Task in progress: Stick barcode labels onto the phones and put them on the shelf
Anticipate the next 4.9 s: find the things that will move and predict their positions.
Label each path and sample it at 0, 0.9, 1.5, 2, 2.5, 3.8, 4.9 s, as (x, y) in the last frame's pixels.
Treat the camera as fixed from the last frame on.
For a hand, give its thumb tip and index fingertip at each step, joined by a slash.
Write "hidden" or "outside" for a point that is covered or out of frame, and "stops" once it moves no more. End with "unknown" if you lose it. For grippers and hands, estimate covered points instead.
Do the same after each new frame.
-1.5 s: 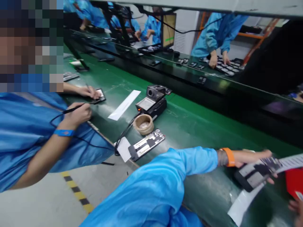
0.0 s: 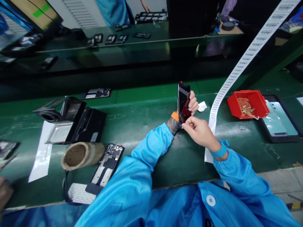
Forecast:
black phone with open back: (184, 104) (201, 97) (167, 45) (152, 51) stops
black phone with open back: (106, 168) (106, 168) hidden hidden (111, 159) (199, 119) (191, 119)
left hand: (188, 93)/(191, 96) (181, 86)/(185, 88) (164, 48)/(165, 52) (155, 47)/(152, 47) (124, 172)/(108, 160) (203, 119)/(200, 112) (180, 97)/(202, 109)
right hand: (182, 124)/(188, 129) (214, 103)/(212, 105) (208, 110)/(206, 106) (204, 114)/(202, 113) (200, 119)/(199, 118) (201, 108)/(198, 110) (198, 120)/(199, 124)

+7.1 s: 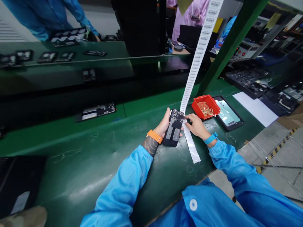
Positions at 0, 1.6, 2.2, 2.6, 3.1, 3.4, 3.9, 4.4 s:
black phone with open back: (174, 128) (174, 128) (174, 127) (166, 123) (155, 125) (153, 125) (152, 124) (150, 124)
long white barcode label strip: (197, 61) (194, 59) (191, 61) (181, 88) stops
small white barcode label: hidden hidden hidden (169, 125) (160, 145) (159, 146) (160, 145) (161, 143)
left hand: (168, 110)/(185, 122) (169, 109)/(184, 121) (170, 109)/(183, 120) (159, 104)/(166, 111) (155, 110)/(158, 117) (152, 109)/(154, 115) (149, 107)/(153, 115) (144, 109)/(151, 115)
right hand: (186, 123)/(183, 119) (184, 123)/(181, 122) (187, 123)/(184, 124) (172, 124)/(172, 125) (160, 142)/(162, 145) (159, 143)/(161, 146) (160, 143)/(162, 146) (161, 142)/(164, 138)

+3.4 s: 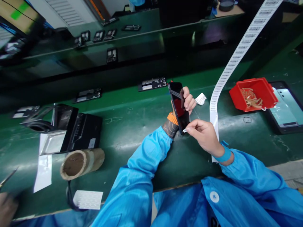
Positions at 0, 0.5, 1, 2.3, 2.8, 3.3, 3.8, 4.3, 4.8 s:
black phone with open back: (179, 107) (178, 107) (177, 107) (209, 113) (155, 48) (154, 34) (142, 43) stops
black phone with open back: (153, 84) (153, 84) (153, 84) (153, 84) (153, 84) (153, 84) (196, 68) (271, 106) (204, 118)
left hand: (181, 89)/(183, 97) (179, 87)/(182, 96) (173, 89)/(180, 96) (192, 114)/(189, 117) (157, 45)/(157, 49) (163, 48)/(159, 46) (179, 90)/(177, 76) (207, 116)/(206, 98) (206, 100)/(205, 102)
right hand: (185, 128)/(186, 131) (186, 127)/(187, 131) (187, 126)/(190, 123) (225, 96)/(218, 104) (217, 104)/(212, 103) (213, 104)/(209, 104) (206, 107)/(203, 109) (210, 104)/(210, 97) (206, 106)/(202, 105)

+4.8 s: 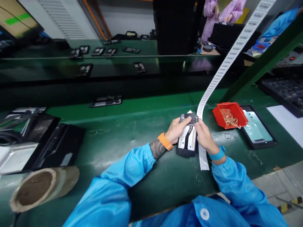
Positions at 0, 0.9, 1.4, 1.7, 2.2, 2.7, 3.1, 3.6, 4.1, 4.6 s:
left hand: (193, 117)/(193, 118) (190, 112)/(193, 118) (190, 115)/(193, 123) (192, 125)/(191, 121) (187, 119)/(188, 118) stops

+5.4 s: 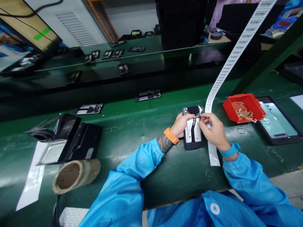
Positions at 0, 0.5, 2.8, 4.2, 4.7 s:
right hand: (200, 122)/(200, 117) (200, 122)/(199, 117) (194, 128)/(191, 129) (207, 120)/(204, 115) (208, 127)/(204, 125)

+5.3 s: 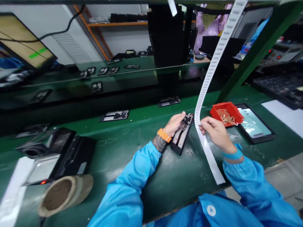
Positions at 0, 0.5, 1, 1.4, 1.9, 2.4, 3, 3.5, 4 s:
black phone with open back: (182, 134) (172, 130) (172, 129) (172, 129) (171, 129) (172, 130) (171, 126) (189, 120) (191, 124)
small white barcode label: (200, 125) (173, 146) (173, 148) (174, 147) (174, 146) (176, 147) hidden hidden hidden
left hand: (185, 111)/(186, 120) (175, 115)/(177, 119) (171, 113)/(175, 119) (169, 113)/(175, 118) (167, 112)/(173, 117) (168, 110)/(174, 116) (161, 112)/(169, 117) (175, 110)/(179, 109) (182, 115)/(183, 116)
right hand: (199, 125)/(199, 129) (173, 145)/(176, 150) (173, 146)/(176, 151) (173, 146)/(179, 151) (175, 144)/(179, 150) (176, 147)/(179, 152) (176, 141)/(178, 138) (200, 118)/(199, 117) (202, 118)/(201, 117)

